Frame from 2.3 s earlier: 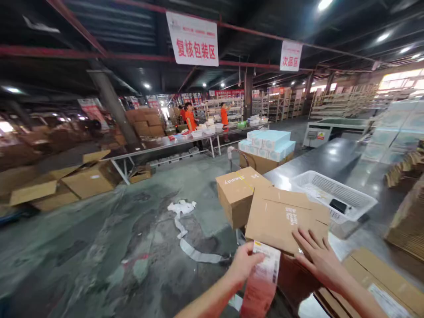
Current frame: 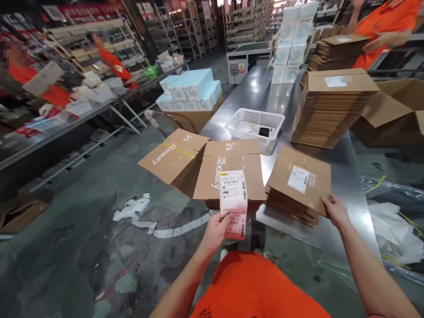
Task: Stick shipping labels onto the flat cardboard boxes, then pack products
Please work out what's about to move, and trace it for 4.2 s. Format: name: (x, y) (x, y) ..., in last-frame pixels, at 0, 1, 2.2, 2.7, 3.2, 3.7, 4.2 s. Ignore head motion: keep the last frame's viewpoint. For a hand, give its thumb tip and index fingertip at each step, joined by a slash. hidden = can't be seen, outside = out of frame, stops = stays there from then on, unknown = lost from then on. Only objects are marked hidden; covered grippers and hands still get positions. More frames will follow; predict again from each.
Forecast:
strip of shipping labels: (233, 205) (223, 213) (247, 216) (230, 213) (213, 229) (218, 203) (247, 223)
flat cardboard box: (299, 180) (291, 183) hidden hidden hidden hidden hidden
flat cardboard box: (230, 170) (230, 170) (300, 187) (289, 187) (289, 187) (289, 187) hidden
flat cardboard box: hidden hidden (230, 171) (230, 171) (230, 171) (241, 169) (298, 189)
white shipping label: (299, 179) (290, 182) hidden hidden hidden hidden hidden
white shipping label: (233, 189) (224, 176) (294, 187) (283, 187) (283, 187) (283, 187) hidden
white shipping label: hidden hidden hidden (230, 208) (228, 173) (244, 173) (294, 191)
left hand: (235, 213)/(237, 215) (217, 211)/(219, 223) (243, 224)/(245, 228) (224, 200)/(221, 211) (205, 229)/(210, 234) (217, 211)/(223, 208) (245, 230)/(250, 232)
right hand: (319, 191)/(321, 192) (225, 162)/(227, 165) (290, 189)/(293, 178) (229, 194)/(231, 197) (227, 160)/(227, 148) (256, 171)/(263, 161) (289, 182)/(291, 169)

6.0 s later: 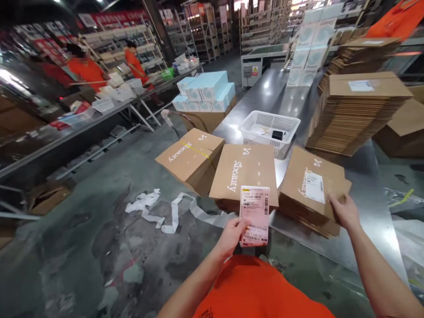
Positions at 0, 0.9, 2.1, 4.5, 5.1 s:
strip of shipping labels: (254, 216) (239, 217) (260, 218) (266, 243) (240, 216)
flat cardboard box: (244, 173) (244, 173) (317, 193) hidden hidden
white shipping label: (254, 208) (242, 181) (313, 193) hidden hidden
left hand: (250, 219)/(253, 223) (238, 218)/(234, 225) (257, 224)/(257, 231) unknown
right hand: (325, 193)/(335, 194) (242, 167)/(243, 168) (307, 186)/(312, 174) (262, 220)/(256, 211) (240, 204)/(242, 209)

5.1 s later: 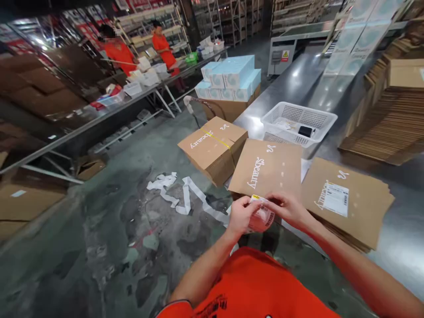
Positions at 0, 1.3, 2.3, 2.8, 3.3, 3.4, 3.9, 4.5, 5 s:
strip of shipping labels: (261, 215) (281, 217) (246, 222) (247, 197) (281, 223) (282, 223) (256, 218) (258, 217) (238, 189)
flat cardboard box: (268, 170) (347, 202) (351, 202) (351, 202) hidden hidden hidden hidden hidden
flat cardboard box: hidden (267, 173) (267, 173) (278, 172) (350, 202) stops
white shipping label: hidden (283, 209) (262, 176) (277, 176) (345, 201) stops
white shipping label: hidden hidden hidden hidden hidden hidden hidden (265, 176) (350, 202)
left hand: (261, 200)/(254, 209) (279, 222)/(280, 227) (245, 225)/(244, 229) (250, 201)/(252, 203) (282, 228)/(277, 233) (281, 228)/(277, 231) (253, 202)/(246, 213) (257, 226)/(255, 228) (237, 193)/(239, 193)
right hand: (262, 202)/(263, 207) (366, 211)/(390, 216) (262, 162)/(264, 151) (304, 180)/(310, 172) (324, 202)/(324, 187) (294, 200)/(291, 196) (266, 176)/(267, 180) (264, 167)/(265, 159) (260, 186)/(262, 174)

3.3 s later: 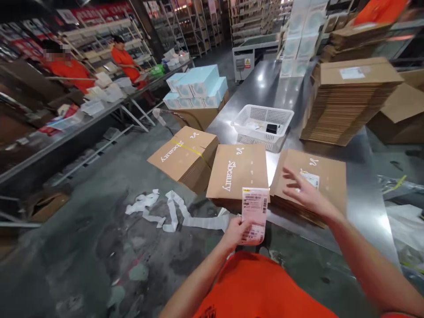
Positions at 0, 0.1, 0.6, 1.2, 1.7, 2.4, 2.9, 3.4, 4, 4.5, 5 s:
strip of shipping labels: (254, 216) (253, 215) (231, 217) (236, 215) (212, 193) (257, 214) (235, 205) (221, 223) (232, 202) (267, 224) (250, 214)
flat cardboard box: hidden hidden hidden hidden hidden (238, 172) (238, 172) (238, 172) (279, 181) (306, 187) (306, 187)
white shipping label: hidden hidden hidden (242, 175) (311, 184) (311, 184) (311, 184) (311, 184) (311, 184) hidden hidden
white shipping label: hidden hidden hidden hidden hidden hidden (239, 203) (238, 178) (273, 182) (304, 186) (304, 186)
left hand: (253, 220)/(253, 226) (252, 221)/(251, 224) (227, 202)/(222, 214) (235, 225)/(234, 226) (212, 197)/(215, 196) (254, 220)/(256, 225) (231, 200)/(229, 211) (222, 229)/(222, 237) (234, 211)/(237, 216) (263, 235)/(262, 242) (246, 207)/(242, 217)
right hand: (283, 189)/(284, 176) (258, 192)/(258, 189) (233, 175)/(237, 179) (234, 167)/(235, 159) (234, 186)/(235, 174) (277, 190)/(277, 181) (235, 183)/(238, 187) (232, 165)/(231, 159) unknown

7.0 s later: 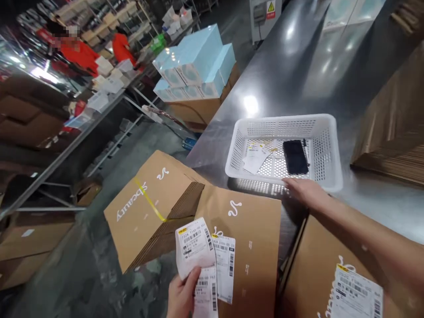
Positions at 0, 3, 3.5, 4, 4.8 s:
strip of shipping labels: (197, 268) hidden hidden (198, 259) outside
right hand: (288, 186)/(284, 183) (253, 155)/(255, 151) (256, 152)/(260, 152) (261, 159)/(264, 161) outside/(188, 316)

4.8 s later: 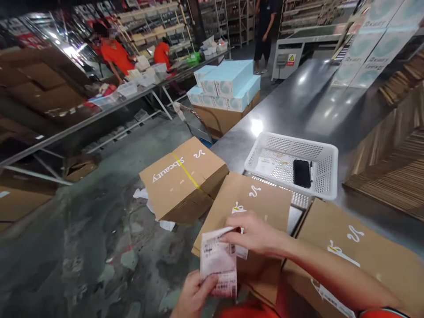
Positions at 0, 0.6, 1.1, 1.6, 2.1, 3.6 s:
strip of shipping labels: (219, 263) (181, 284) outside outside (201, 314) hidden
flat cardboard box: (248, 225) (246, 220) (317, 251) (364, 310) (364, 310) hidden
white shipping label: (241, 229) (241, 229) (309, 268) outside outside hidden
white shipping label: hidden hidden hidden outside (231, 237) outside
left hand: (218, 278)/(225, 274) (183, 275)/(191, 267) outside outside outside outside
right hand: (222, 239)/(230, 242) (261, 266)/(264, 257) outside outside (235, 216)/(240, 200) outside

